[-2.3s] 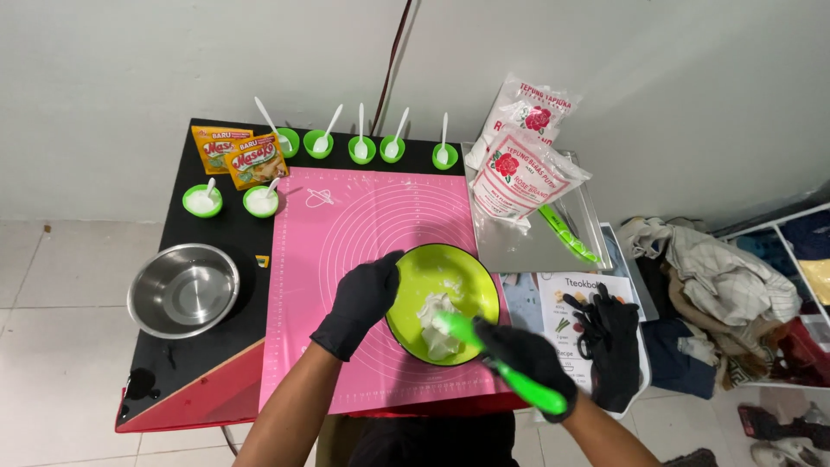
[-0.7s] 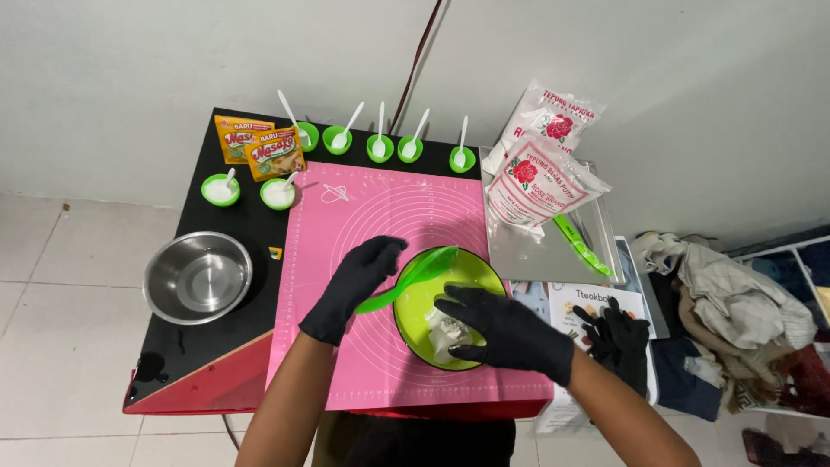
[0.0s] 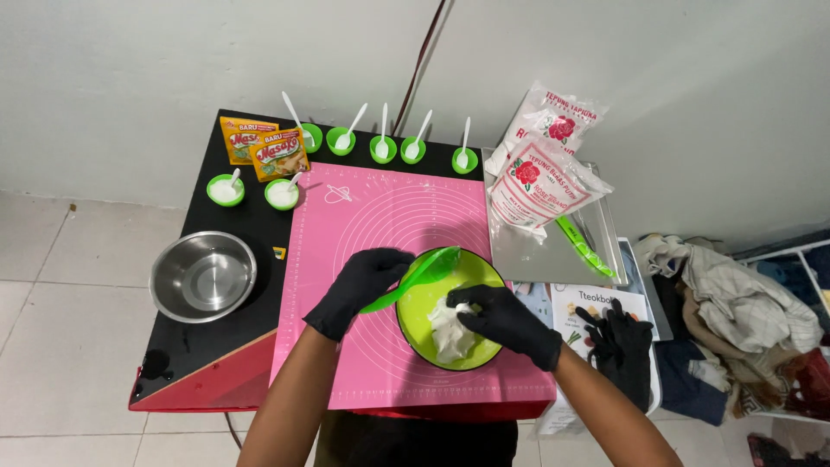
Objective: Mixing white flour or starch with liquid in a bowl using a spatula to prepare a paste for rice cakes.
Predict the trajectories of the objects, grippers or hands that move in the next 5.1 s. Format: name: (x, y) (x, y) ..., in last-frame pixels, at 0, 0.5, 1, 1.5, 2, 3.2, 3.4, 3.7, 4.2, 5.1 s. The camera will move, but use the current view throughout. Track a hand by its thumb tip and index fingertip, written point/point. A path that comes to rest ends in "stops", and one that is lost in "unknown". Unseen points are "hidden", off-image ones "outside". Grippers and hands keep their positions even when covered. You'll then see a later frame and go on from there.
white dough lump: (453, 327) (458, 325) (454, 326) (454, 329) (457, 328) (472, 328) (474, 328) (476, 331) (473, 320) (470, 294)
right hand: (452, 318)/(448, 297) (487, 329)/(462, 288) (439, 360)/(425, 302) (439, 351)/(432, 318) (449, 346)/(444, 317) (469, 352)/(450, 304) (482, 351)/(454, 306) (471, 353)/(458, 317) (469, 338)/(462, 304) (466, 279)/(465, 272)

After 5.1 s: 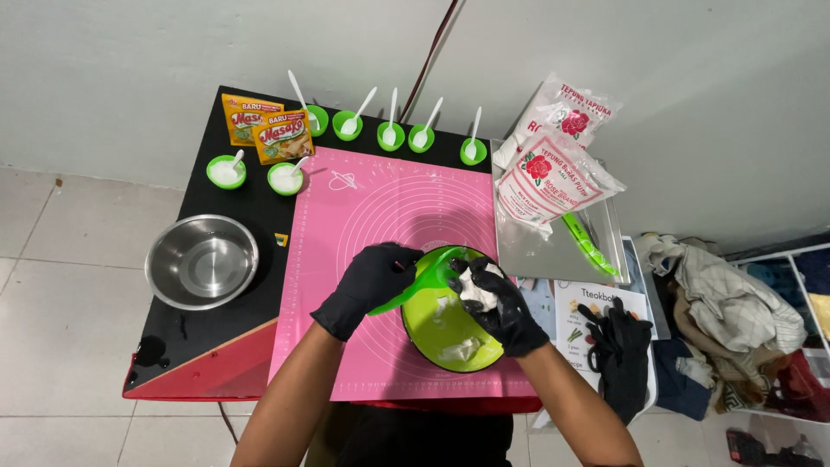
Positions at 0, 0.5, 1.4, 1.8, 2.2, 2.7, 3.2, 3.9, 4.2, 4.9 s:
white dough lump: (477, 288) (482, 297) (458, 312) (454, 325) (452, 328) (459, 337) (461, 346) (469, 342) stops
right hand: (473, 272)/(473, 266) (469, 280)/(478, 288) (445, 331)/(445, 290) (432, 353)/(435, 315) (434, 337)/(437, 315) (436, 355)/(436, 327) (437, 365)/(432, 339) (442, 404)/(424, 360) (448, 398)/(440, 369) (450, 394)/(438, 378)

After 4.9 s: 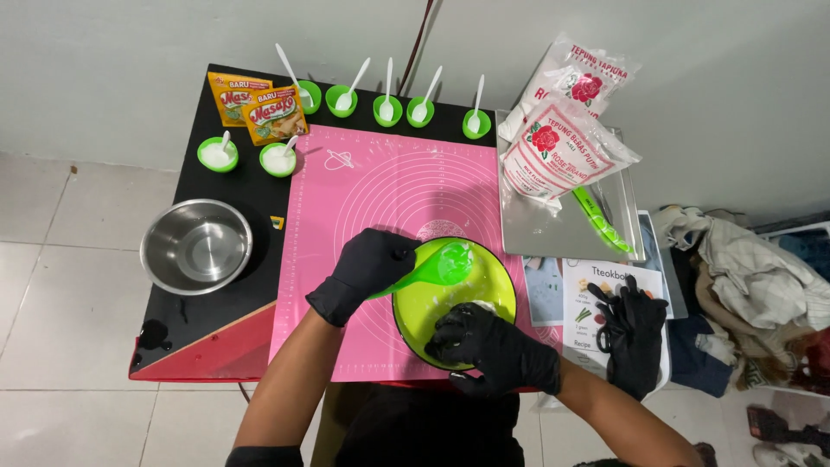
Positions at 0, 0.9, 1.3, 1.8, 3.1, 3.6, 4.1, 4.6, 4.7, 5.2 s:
white dough lump: (475, 323) (467, 328) (466, 328) (467, 329) (470, 294) (469, 295) (466, 298) (478, 263) (482, 258) (478, 255)
right hand: (448, 376)/(436, 360) (446, 354)/(458, 299) (454, 350)/(456, 306) (461, 342)/(460, 313) (467, 317)/(463, 279) (444, 315)/(465, 267) (455, 301)/(458, 278) (487, 247)/(465, 240) (495, 232)/(469, 239) (474, 243)/(471, 217)

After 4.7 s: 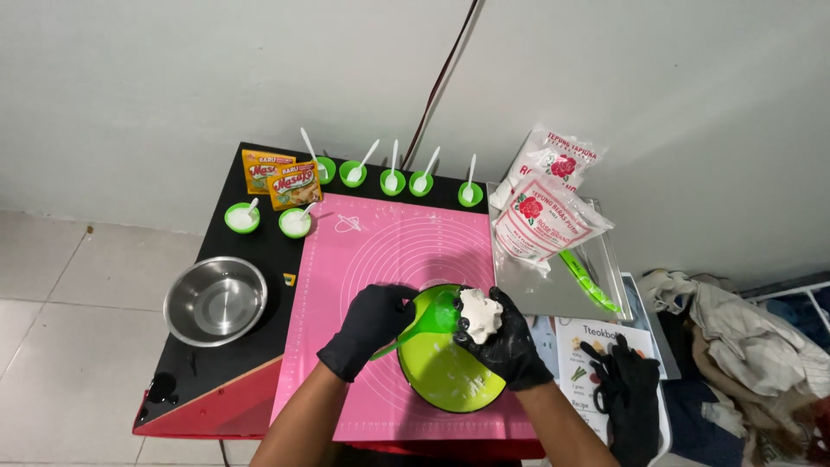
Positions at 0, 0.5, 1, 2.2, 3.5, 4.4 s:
white dough lump: (479, 315) (475, 311) (478, 322) (454, 356) (473, 312) (466, 347)
right hand: (489, 290)/(466, 296) (471, 299)/(468, 276) (466, 305)/(476, 311) (429, 364)/(446, 326) (478, 294)/(472, 284) (455, 365)/(454, 331)

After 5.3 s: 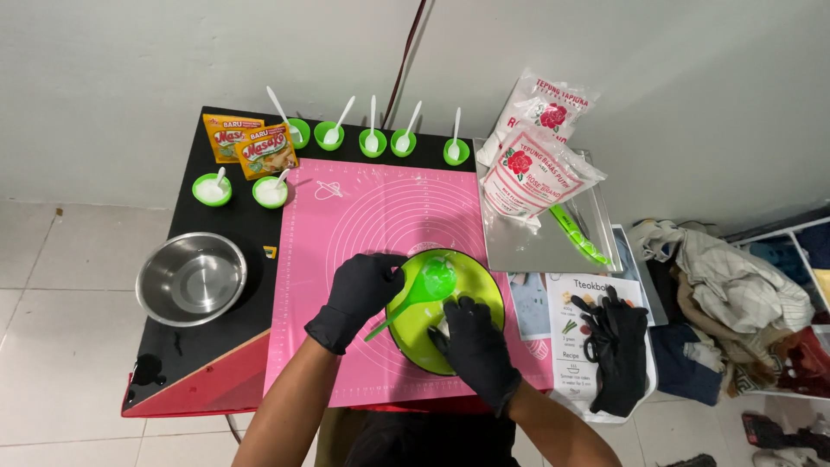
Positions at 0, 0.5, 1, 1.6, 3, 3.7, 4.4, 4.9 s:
white dough lump: (451, 327) (474, 292) (471, 296) (456, 309) (471, 275) (466, 286) (468, 307) (468, 307)
right hand: (435, 330)/(447, 303) (466, 279)/(450, 274) (467, 268)/(460, 267) (440, 341)/(441, 295) (475, 251)/(461, 242) (440, 275)/(446, 264) (442, 369)/(427, 346) (457, 347)/(436, 318)

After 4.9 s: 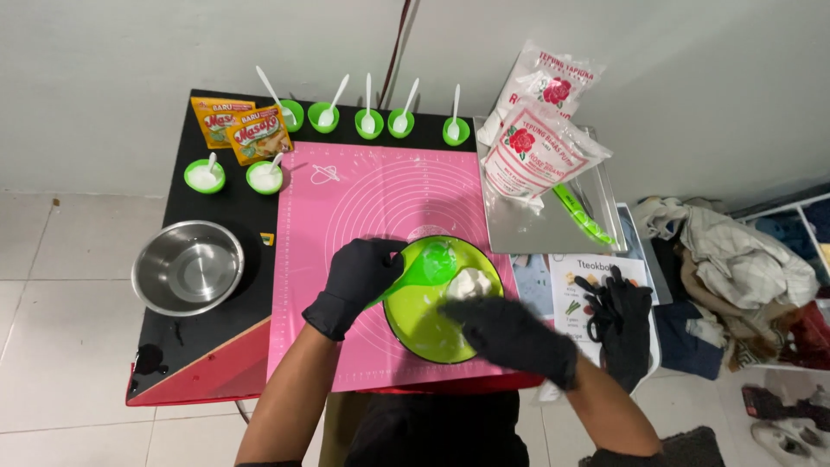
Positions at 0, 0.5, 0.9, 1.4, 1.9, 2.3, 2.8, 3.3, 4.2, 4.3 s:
green plastic spatula spoon: (407, 278) (408, 298) (482, 276) (492, 308) (482, 297) (496, 302) (477, 323) (492, 300) (408, 260) (408, 258)
lime green mixing bowl: (442, 300) (442, 300) (443, 300) (446, 317) stops
left hand: (399, 257)/(405, 247) (399, 260)/(398, 255) (397, 262)/(404, 242) (398, 313)/(387, 276) (399, 318)/(395, 279) (395, 315)/(393, 279) (401, 317)/(402, 282) (408, 289)/(406, 254) (387, 203)/(405, 220) (383, 200)/(402, 219)
right hand: (460, 330)/(438, 301) (409, 302)/(405, 298) (464, 281)/(464, 261) (483, 319)/(481, 301) (487, 314)/(487, 302) (493, 293)/(491, 302) (468, 324)/(473, 318) (471, 303)/(480, 289) (439, 325)/(430, 298) (437, 315)/(425, 300)

